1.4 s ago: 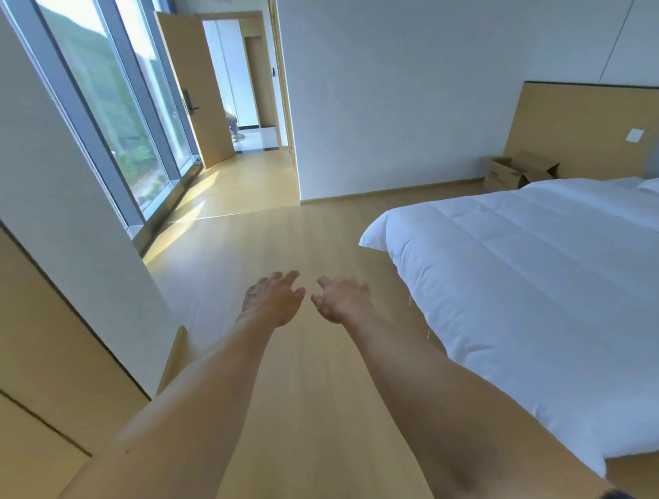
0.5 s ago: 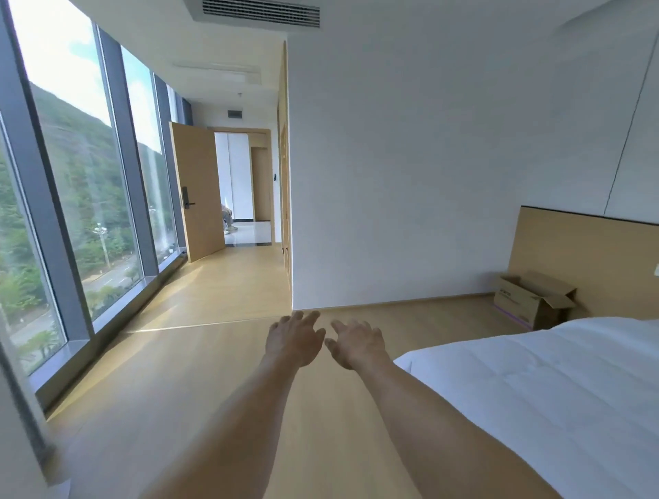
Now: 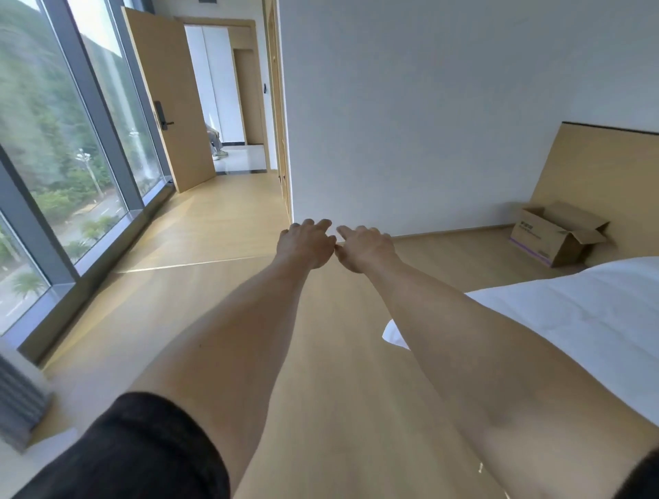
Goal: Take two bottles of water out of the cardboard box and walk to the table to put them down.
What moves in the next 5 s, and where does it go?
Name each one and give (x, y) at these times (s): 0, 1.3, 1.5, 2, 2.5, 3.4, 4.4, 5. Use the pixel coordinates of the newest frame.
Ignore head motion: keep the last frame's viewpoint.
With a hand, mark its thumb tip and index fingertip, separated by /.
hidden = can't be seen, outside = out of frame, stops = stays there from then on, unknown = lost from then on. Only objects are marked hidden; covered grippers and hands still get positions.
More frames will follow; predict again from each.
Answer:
left hand: (330, 234)/(326, 220) (355, 184)/(356, 181) (364, 183)/(365, 181) (393, 164)/(392, 163) (435, 163)/(436, 163) (488, 154)/(491, 154) (546, 159)/(549, 160) (559, 173)/(560, 175)
right hand: (339, 241)/(343, 230) (362, 185)/(369, 185) (372, 185)/(378, 185) (400, 168)/(406, 167) (440, 164)/(448, 164) (495, 157)/(501, 159) (553, 162)/(559, 164) (565, 175)/(572, 177)

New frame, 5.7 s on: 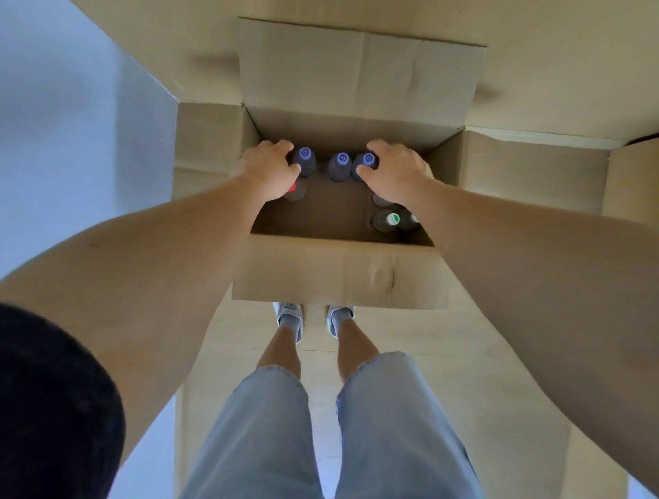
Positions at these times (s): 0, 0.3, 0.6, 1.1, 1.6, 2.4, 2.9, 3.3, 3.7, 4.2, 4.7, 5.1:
red-capped water bottle with red label: (295, 190) (295, 190) (295, 190) (307, 191) (316, 191) (331, 190) (331, 190) (330, 191) (335, 191) (371, 126) outside hidden
red-capped water bottle with red label: hidden hidden hidden (269, 184) (269, 184) (287, 186) (299, 188) (297, 190) (301, 184) (328, 95) outside hidden
left hand: (295, 164)/(287, 147) (291, 180)/(282, 162) (292, 186)/(289, 173) (302, 184)/(303, 182) (330, 183)/(331, 184) (277, 189)/(275, 182) (301, 197)/(296, 174) (297, 205)/(294, 177) (306, 198)/(301, 178) (334, 108)/(338, 90) unknown
right hand: (361, 163)/(370, 144) (332, 179)/(341, 165) (323, 187)/(331, 171) (336, 191)/(342, 174) (351, 196)/(354, 178) (348, 200)/(348, 178) (333, 204)/(338, 178) (327, 202)/(333, 177) (331, 203)/(335, 182) (376, 134)/(371, 104) unknown

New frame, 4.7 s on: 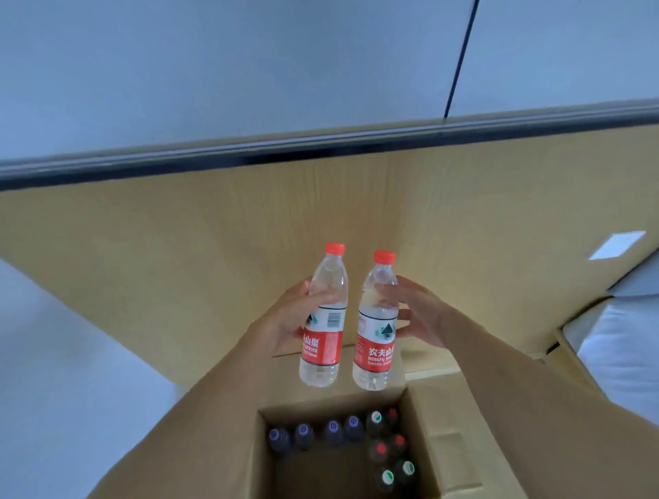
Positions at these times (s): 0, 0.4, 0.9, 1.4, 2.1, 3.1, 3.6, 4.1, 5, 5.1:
red-capped water bottle with red label: (377, 322) (443, 282) (582, 337) outside hidden hidden hidden hidden hidden hidden
red-capped water bottle with red label: (324, 317) (378, 259) (483, 281) outside hidden hidden hidden hidden hidden hidden
left hand: (341, 298)/(338, 288) (409, 220)/(393, 222) (510, 261)/(514, 269) outside unknown
right hand: (372, 293)/(371, 285) (450, 214)/(432, 230) (627, 235)/(567, 278) outside unknown

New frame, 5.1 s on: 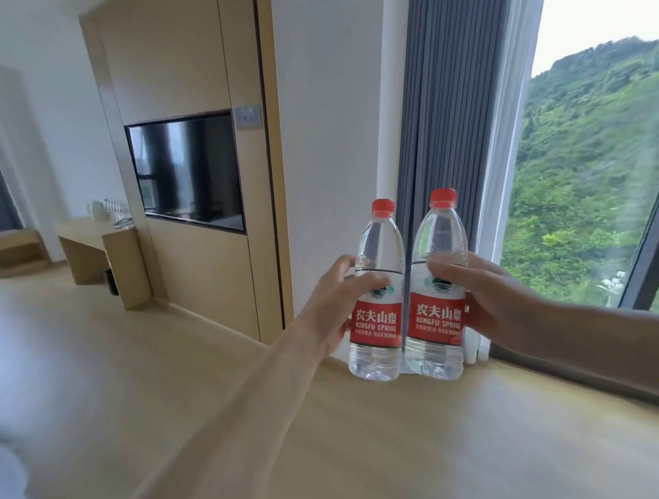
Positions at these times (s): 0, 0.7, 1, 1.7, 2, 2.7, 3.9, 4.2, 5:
red-capped water bottle with red label: (438, 287) (314, 226) (271, 233) (171, 248) (152, 254) (112, 246) (41, 244) (29, 238) (15, 231)
red-capped water bottle with red label: (378, 292) (286, 231) (250, 233) (152, 253) (134, 260) (96, 253) (24, 248) (14, 240) (0, 232)
left hand: (391, 281)/(376, 266) (293, 222)/(284, 222) (256, 228)/(247, 230) (156, 247)/(151, 250) (139, 255)/(133, 258) (98, 247)/(95, 251) (26, 242)/(23, 247) (17, 235)/(11, 239) (1, 227)/(1, 230)
right hand: (430, 272)/(422, 264) (306, 219)/(311, 218) (265, 228)/(266, 230) (165, 243)/(165, 247) (146, 250)/(143, 255) (106, 242)/(103, 246) (35, 240)/(34, 246) (23, 234)/(22, 239) (9, 227)/(14, 230)

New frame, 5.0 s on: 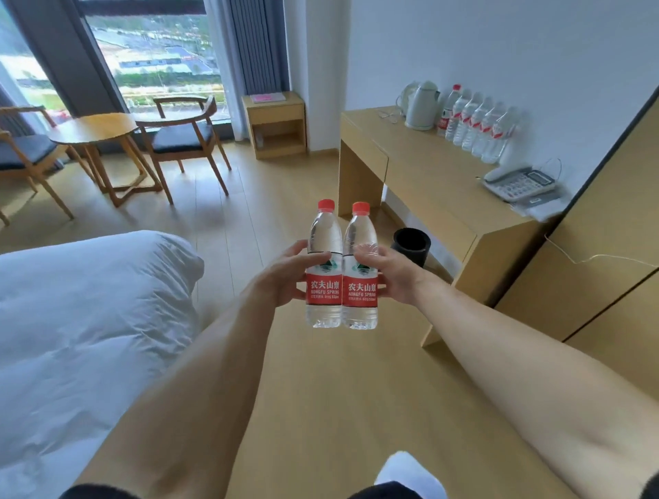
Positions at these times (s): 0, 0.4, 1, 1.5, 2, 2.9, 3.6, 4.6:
red-capped water bottle with red label: (360, 268) (355, 209) (362, 153) (372, 130) (406, 116) (436, 110) stops
red-capped water bottle with red label: (325, 266) (328, 204) (341, 152) (356, 125) (396, 107) (428, 103) (431, 110) (437, 104)
left hand: (333, 257)/(324, 245) (333, 197)/(329, 190) (346, 144)/(344, 146) (359, 119)/(362, 121) (395, 106)/(404, 100) (423, 108)/(432, 98) (426, 114)/(435, 105) (439, 104)/(443, 97)
right hand: (353, 254)/(354, 250) (349, 193)/(353, 194) (358, 141)/(359, 145) (368, 118)/(375, 124) (405, 108)/(412, 112) (429, 112)/(442, 110) (433, 116)/(445, 110) (438, 109)/(450, 104)

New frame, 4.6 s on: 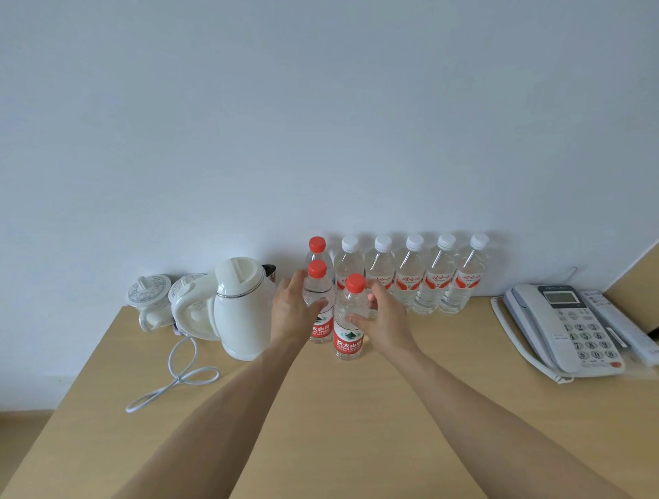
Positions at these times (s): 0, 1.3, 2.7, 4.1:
red-capped water bottle with red label: (351, 318) (350, 301) (349, 303) hidden
left hand: (325, 301)/(310, 280) (324, 299)/(309, 277) (317, 316)/(298, 297) outside
right hand: (346, 317)/(356, 291) (345, 298)/(355, 274) (373, 344)/(381, 308) outside

